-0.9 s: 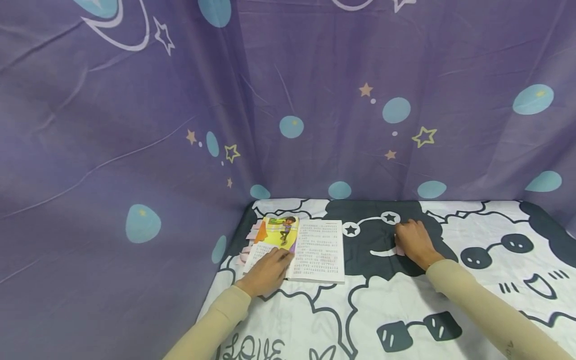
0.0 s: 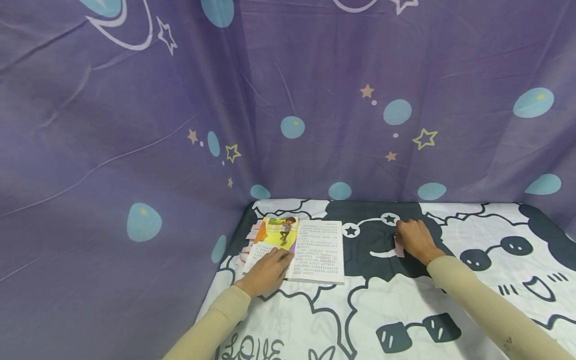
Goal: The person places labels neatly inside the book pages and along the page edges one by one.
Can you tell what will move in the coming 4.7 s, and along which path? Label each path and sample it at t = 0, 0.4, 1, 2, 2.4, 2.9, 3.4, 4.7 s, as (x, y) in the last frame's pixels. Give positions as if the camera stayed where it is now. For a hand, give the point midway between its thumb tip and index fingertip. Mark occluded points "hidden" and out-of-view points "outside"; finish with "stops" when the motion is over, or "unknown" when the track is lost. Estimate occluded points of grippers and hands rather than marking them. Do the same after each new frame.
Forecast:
pink sticky label: hidden hidden (395, 238) (359, 229) (352, 231) (341, 234) (339, 236) (337, 236)
right hand: (395, 234) (395, 233) (388, 229) (358, 228) (349, 229) (339, 231) (333, 233) (333, 238)

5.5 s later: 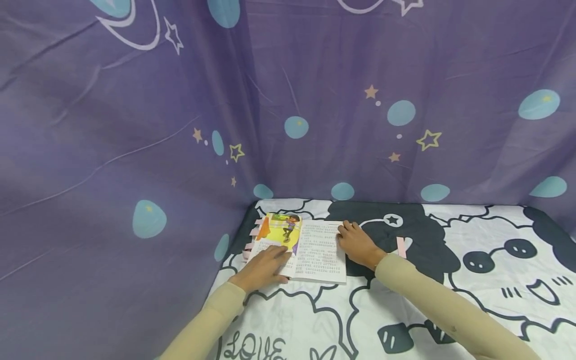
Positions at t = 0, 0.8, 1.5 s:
illustrated book with pink tabs: (298, 249) (306, 247) (320, 247)
left hand: (284, 267) (275, 255) (298, 246)
right hand: (337, 239) (360, 238) (371, 240)

